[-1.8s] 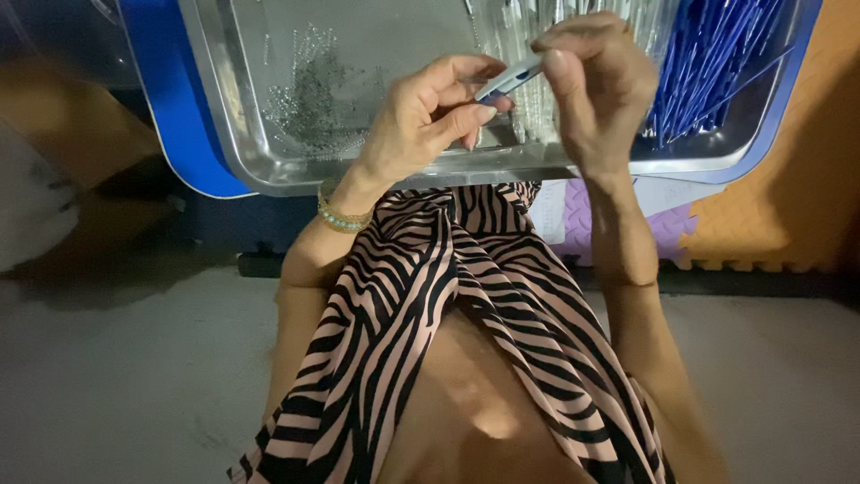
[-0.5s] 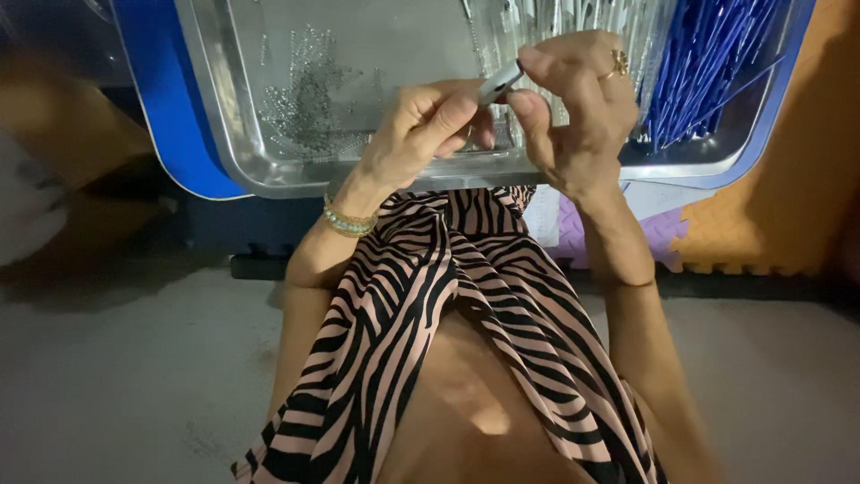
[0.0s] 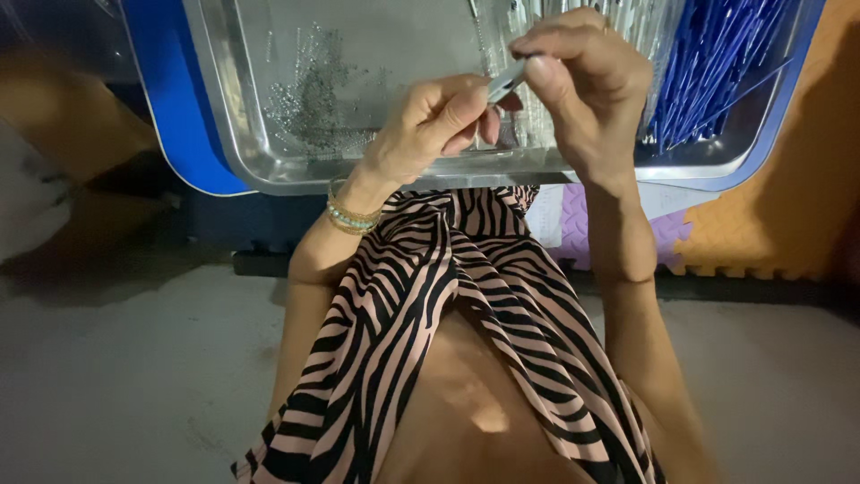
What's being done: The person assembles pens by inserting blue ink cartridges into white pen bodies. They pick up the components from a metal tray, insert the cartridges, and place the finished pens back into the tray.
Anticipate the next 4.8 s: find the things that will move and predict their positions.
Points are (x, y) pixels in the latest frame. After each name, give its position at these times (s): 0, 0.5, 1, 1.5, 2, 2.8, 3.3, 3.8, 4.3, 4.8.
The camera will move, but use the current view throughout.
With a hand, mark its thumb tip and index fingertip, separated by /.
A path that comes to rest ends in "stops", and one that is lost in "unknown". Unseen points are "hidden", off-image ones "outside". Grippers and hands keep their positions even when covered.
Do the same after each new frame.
white and clear pen body: (501, 86) (453, 102) (439, 93) (469, 84) (474, 87) (485, 85) stops
blue pen plunger: (528, 58) (490, 71) (453, 85) (527, 49) (529, 49) (539, 55) (554, 51) (543, 60) (538, 63) (527, 66)
left hand: (476, 101)/(491, 129) (450, 108)/(461, 75) (446, 103)/(451, 80) (453, 106)/(462, 64) (459, 112)/(475, 72) (463, 114)/(478, 68) (467, 114)/(482, 67) (466, 118)/(484, 70) (469, 118)/(490, 70) (465, 119)/(492, 75)
right hand: (532, 62)/(518, 50) (468, 106)/(473, 85) (449, 96)/(447, 78) (552, 35)/(535, 28) (544, 38)/(538, 21) (553, 42)/(557, 32) (586, 31)/(589, 26) (565, 49)/(567, 26) (557, 51)/(564, 38) (527, 83)/(532, 52)

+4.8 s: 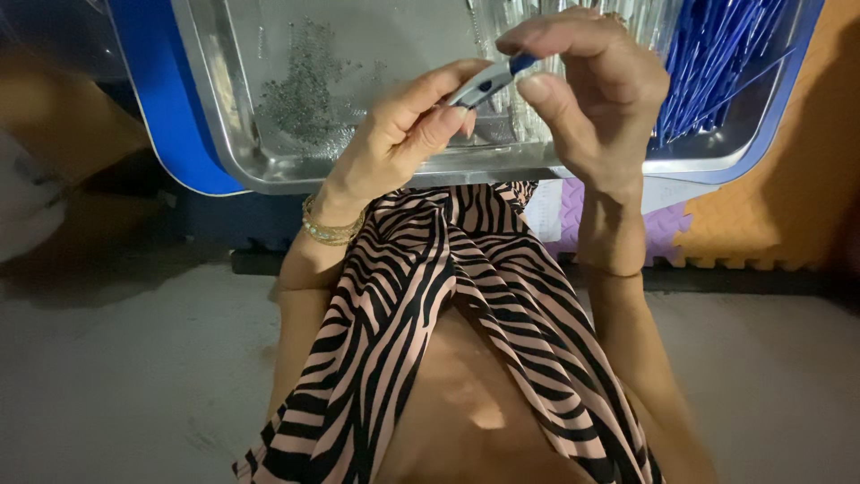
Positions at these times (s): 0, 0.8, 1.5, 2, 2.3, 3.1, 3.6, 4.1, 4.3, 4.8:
white and clear pen body: (478, 86) (479, 85) (485, 99) (481, 112) (472, 113) (478, 104) (478, 106) (471, 111) stops
blue pen plunger: (523, 60) (517, 64) (585, 56) (562, 72) (561, 78) (564, 74) (544, 80) (533, 92) (539, 83) (534, 88)
left hand: (460, 115)/(488, 69) (465, 114)/(484, 64) (468, 121)/(488, 79) (494, 119)/(499, 89) (501, 117)/(503, 107) (497, 107)/(501, 92) (492, 116)/(501, 76) (495, 126)/(501, 92) (497, 124)/(504, 93) (493, 119)/(500, 89)
right hand: (523, 78)/(528, 45) (514, 68)/(513, 56) (659, 9)/(646, 18) (618, 35)/(612, 35) (631, 36)/(628, 38) (636, 36)/(634, 40) (594, 47)/(604, 46) (574, 48)/(590, 49) (593, 44)/(603, 46) (551, 81)/(565, 66)

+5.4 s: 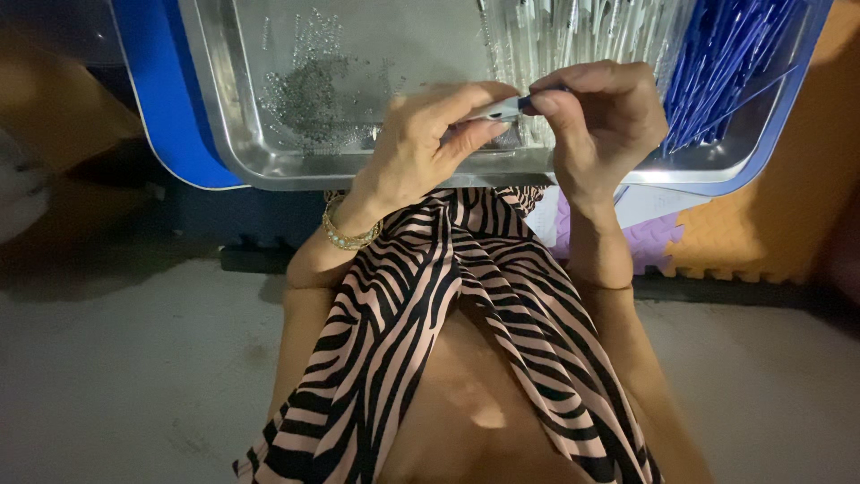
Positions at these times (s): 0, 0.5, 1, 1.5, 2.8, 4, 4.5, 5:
thin blue ink cartridge: hidden hidden hidden hidden hidden (511, 50) (476, 95) (401, 84)
small metal spring: hidden hidden hidden hidden hidden (419, 94) (441, 116) (442, 122)
left hand: (502, 131)/(509, 92) (487, 122)/(493, 91) (476, 118)/(497, 83) (223, 44)/(243, 26) (98, 86)/(108, 29) (418, 94)/(411, 82) (430, 114)/(428, 97) (422, 118)/(421, 103)
right hand: (540, 88)/(574, 85) (556, 91)/(550, 85) (530, 98)/(520, 81) (516, 66)/(520, 58) (698, 92)/(698, 91) (500, 54)/(506, 49) (459, 102)/(460, 93) (423, 128)/(427, 108)

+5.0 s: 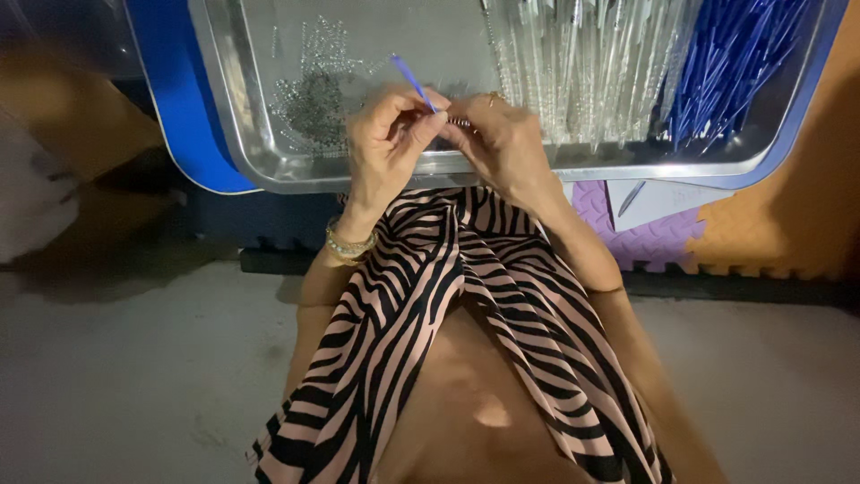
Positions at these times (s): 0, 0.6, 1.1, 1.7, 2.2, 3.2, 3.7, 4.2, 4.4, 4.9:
thin blue ink cartridge: (417, 86) (415, 85) (374, 83) (381, 85) (375, 95) (382, 110) (383, 112) (377, 122) (380, 123) (374, 94)
small metal spring: (458, 122) (448, 115) (450, 120) (451, 127) (448, 134) (453, 122) (461, 129) (450, 115) (448, 117) (466, 102)
left hand: (438, 118)/(437, 104) (439, 114)/(444, 108) (427, 107)/(422, 103) (433, 109)/(426, 107) (438, 117)/(425, 113) (438, 115)/(438, 104) (437, 120)/(439, 112) (428, 115)/(425, 109) (434, 113)/(430, 106) (411, 101)/(418, 84)
right hand: (439, 129)/(443, 108) (457, 112)/(458, 129) (442, 120)/(444, 106) (432, 135)/(446, 119) (435, 137)/(448, 126) (453, 108)/(453, 110) (456, 107)/(448, 106) (463, 114)/(446, 96) (470, 106)/(466, 84) (480, 92)/(483, 84)

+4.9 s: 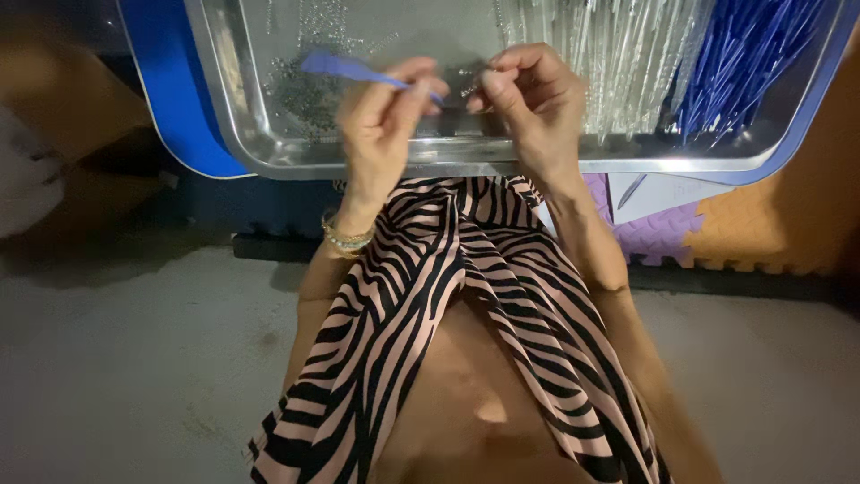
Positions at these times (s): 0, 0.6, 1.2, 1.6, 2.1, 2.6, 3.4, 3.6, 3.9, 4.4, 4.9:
thin blue ink cartridge: (376, 78) (420, 48) (420, 45) (352, 58) (364, 69) (395, 81) (412, 39) (399, 38) (405, 42) (365, 10) (378, 6)
small metal spring: (472, 89) (463, 94) (455, 85) (473, 88) (473, 92) (461, 111) (452, 109) (457, 94) (455, 114) (451, 69) hidden
white and clear pen body: hidden hidden hidden hidden hidden hidden hidden (579, 66) (554, 76) (519, 91) (511, 106)
left hand: (414, 86)/(422, 69) (465, 112)/(460, 83) (458, 101)/(453, 78) (410, 77)/(413, 59) (421, 83)/(421, 68) (448, 102)/(453, 79) (437, 82)/(444, 59) (434, 76)/(441, 64) (439, 84)/(441, 66) (412, 45)/(408, 23) (434, 45)/(428, 25)
right hand: (487, 78)/(490, 70) (478, 86)/(484, 89) (462, 93)/(465, 80) (494, 87)/(496, 83) (494, 93)/(498, 92) (461, 121)/(471, 110) (560, 59)/(578, 38) (567, 72)/(578, 52) (561, 61)/(579, 39) (536, 109)/(541, 86) (521, 123)/(523, 97)

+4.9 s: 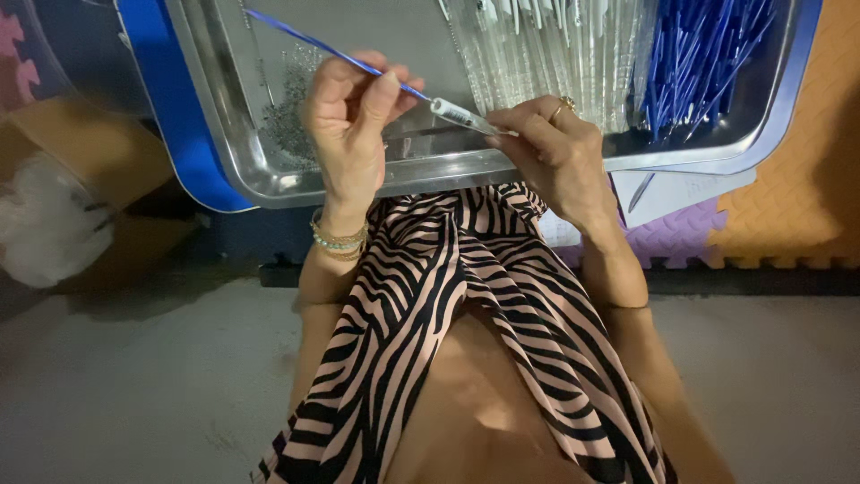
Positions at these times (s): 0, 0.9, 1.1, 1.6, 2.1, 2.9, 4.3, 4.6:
thin blue ink cartridge: (340, 55) (467, 119) (459, 129) (433, 121) hidden hidden hidden hidden
white and clear pen body: (481, 125) (460, 114) (451, 122) (430, 111) (482, 123) (493, 118) (499, 137) (503, 138)
blue pen plunger: hidden hidden hidden hidden (579, 46) (559, 61) (548, 99) (542, 105)
left hand: (394, 81)/(387, 65) (456, 106)/(446, 69) (437, 102)/(432, 75) (425, 87)/(436, 46) (484, 120)/(504, 75) (494, 128)/(515, 81) (492, 143)/(523, 108) (495, 146)/(522, 119)
right hand: (493, 140)/(490, 116) (490, 137)/(496, 109) (670, 52)/(688, 45) (728, 63)/(728, 46) (584, 35)/(601, 24) (562, 48)/(598, 11) (548, 87)/(583, 75) (536, 95)/(567, 84)

